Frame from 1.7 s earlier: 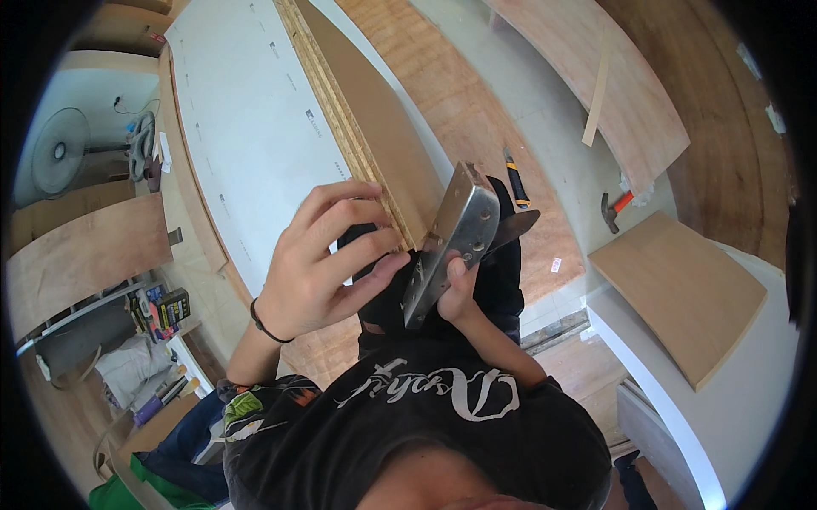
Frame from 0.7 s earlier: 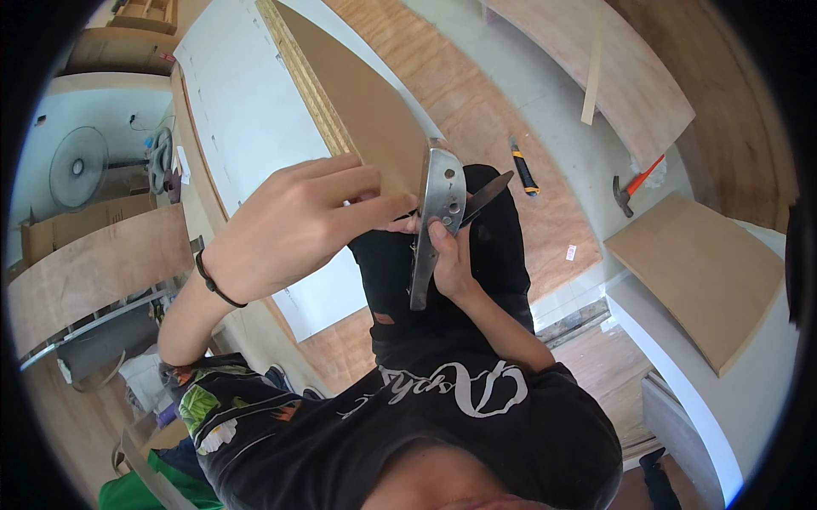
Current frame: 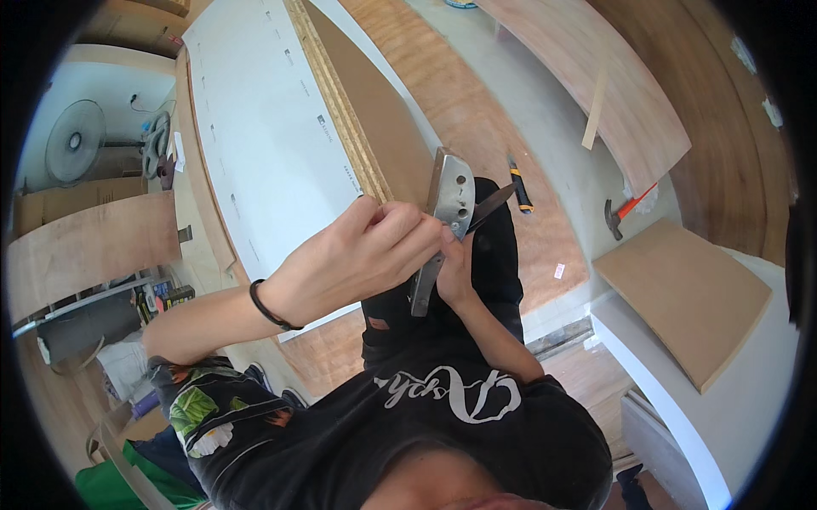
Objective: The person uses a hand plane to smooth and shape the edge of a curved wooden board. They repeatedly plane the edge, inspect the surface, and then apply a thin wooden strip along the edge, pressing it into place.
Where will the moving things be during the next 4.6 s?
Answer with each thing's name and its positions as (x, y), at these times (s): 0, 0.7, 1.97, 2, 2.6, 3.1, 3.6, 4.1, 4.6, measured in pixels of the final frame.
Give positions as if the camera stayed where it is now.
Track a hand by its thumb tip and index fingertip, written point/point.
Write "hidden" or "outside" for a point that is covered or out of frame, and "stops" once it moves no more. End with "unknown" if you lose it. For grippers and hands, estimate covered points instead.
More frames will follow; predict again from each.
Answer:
thick plywood board: (364, 108) (373, 113) (372, 117) (374, 114) (377, 110) (446, 111) (461, 103) (461, 108) (466, 102)
metal hand plane: (444, 223) (445, 223) (462, 231) (463, 229) (475, 78) outside outside outside outside
left hand: (390, 238)/(401, 228) (320, 229)/(317, 204) (304, 66)/(314, 51) (305, 66)/(315, 52) (245, 13)/(257, 12) outside outside outside outside
right hand: (432, 227)/(447, 196) (444, 217)/(439, 199) (475, 221)/(436, 234) (477, 222)/(438, 238) (463, 77)/(464, 72) outside outside outside outside

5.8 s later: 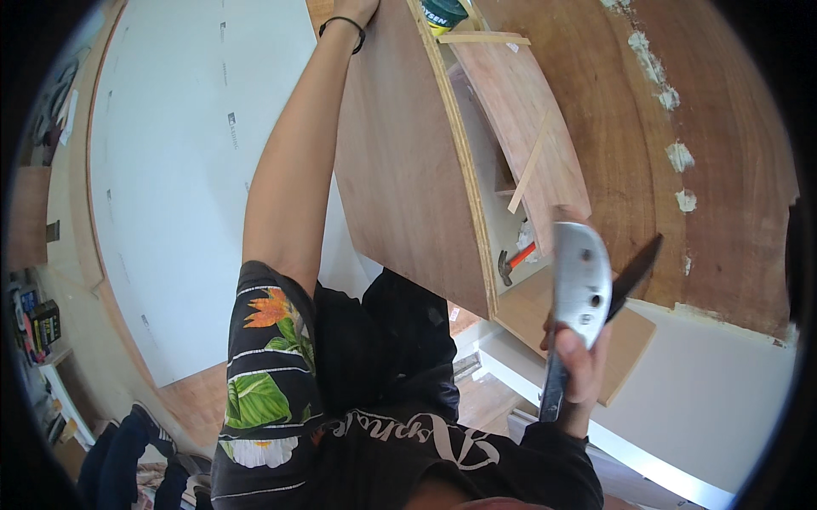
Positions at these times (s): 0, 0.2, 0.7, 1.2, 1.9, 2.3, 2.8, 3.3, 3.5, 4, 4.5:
thick plywood board: (408, 159) (402, 146) (388, 150) (341, 168) (361, 169) (426, 150) (440, 163) (446, 167) (446, 170) (437, 165) (430, 155)
metal hand plane: (574, 306) (567, 279) (444, 222) (402, 172) (419, 174) (499, 62) (477, 30) (475, 15) (463, 1) outside outside
right hand: (562, 329)/(572, 266) (572, 287)/(558, 250) (440, 222)/(455, 198) (396, 183)/(384, 179) (407, 174)/(422, 164) (521, 79)/(491, 56) (492, 33)/(482, 18) (479, 7)/outside outside outside outside

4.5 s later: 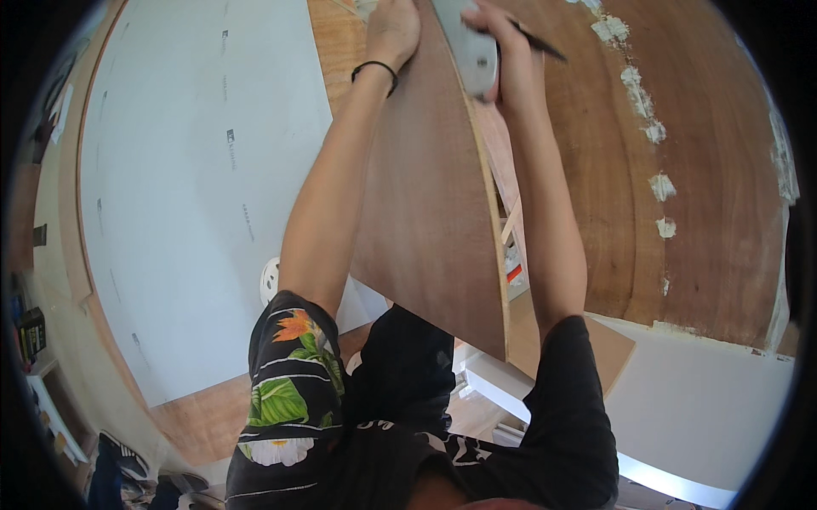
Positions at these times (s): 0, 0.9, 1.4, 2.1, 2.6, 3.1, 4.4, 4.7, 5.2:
metal hand plane: (465, 32) (480, 65) outside (478, 23) (495, 76) (475, 62) (489, 76) (483, 62) (477, 6)
right hand: (478, 9)/(471, 17) (495, 61)/(485, 40) outside outside (510, 78)/(499, 53) (489, 45)/(475, 27) (501, 69)/(493, 51) (496, 39)/(478, 26) outside

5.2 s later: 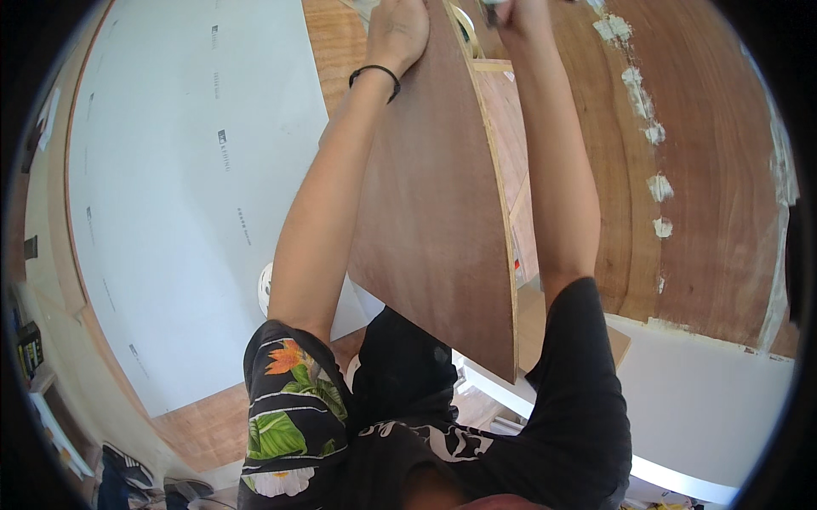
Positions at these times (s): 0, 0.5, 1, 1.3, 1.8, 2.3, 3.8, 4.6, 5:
thick plywood board: (434, 204) (426, 201) (419, 206) (416, 207) (402, 207) (415, 203) (399, 200) (320, 221) (305, 230)
metal hand plane: (492, 9) (507, 140) (472, 37) (494, 100) (521, 242) (518, 245) (504, 60) (388, 244) (387, 242)
right hand: outside (526, 151)/(519, 109) outside/(467, 3) outside (547, 290)/(531, 208) (539, 295)/(534, 214) (529, 37)/(512, 28) (376, 262)/(393, 235) (377, 258)/(392, 232)

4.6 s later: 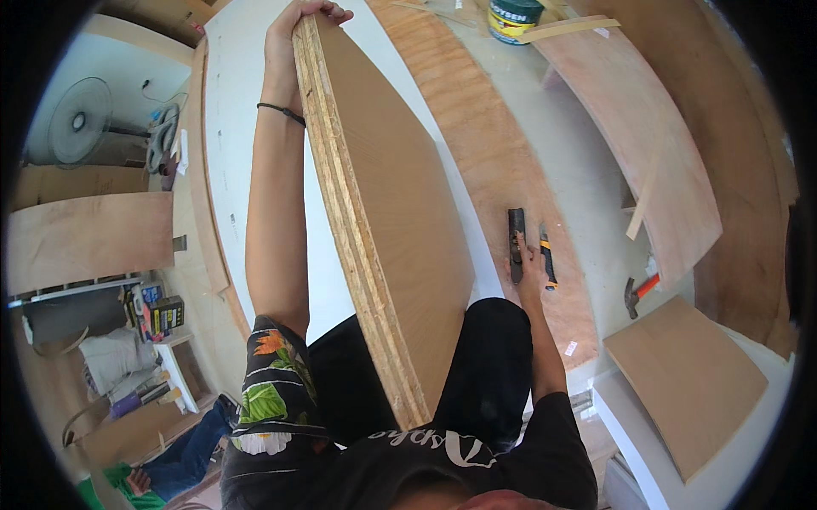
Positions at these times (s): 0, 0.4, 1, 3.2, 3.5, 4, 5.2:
thick plywood board: (383, 217) (369, 225) (364, 229) (518, 224) (513, 211) (502, 203) (508, 211)
metal hand plane: (517, 242) (517, 240) (517, 241) (527, 215) (517, 168) (489, 148) (502, 131)
left hand: (306, 3)/(320, 6) (280, 3)/(295, 7) (261, 3)/(277, 8) outside outside outside outside
right hand: (506, 262)/(520, 232) (508, 258)/(521, 229) (504, 267)/(523, 234) (513, 335)/(587, 189) (511, 260)/(562, 129) (492, 195)/(525, 93) (506, 139)/(531, 69)

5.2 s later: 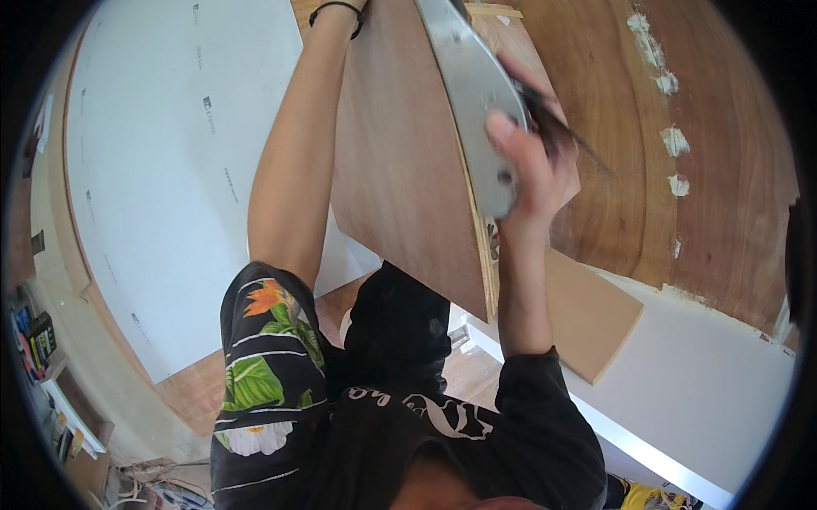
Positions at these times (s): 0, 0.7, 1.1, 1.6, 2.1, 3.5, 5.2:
thick plywood board: (406, 159) (376, 148) (288, 168) (286, 165) (388, 147) (391, 162) hidden
metal hand plane: (472, 89) (467, 111) (402, 168) (400, 169) (479, 35) (481, 123) (510, 231)
right hand: (493, 98)/(502, 50) (493, 119)/(482, 124) (392, 169)/(394, 161) (404, 182)/(397, 158) (472, 13)/(479, 13) (474, 83)/(485, 60) (507, 269)/(529, 213)

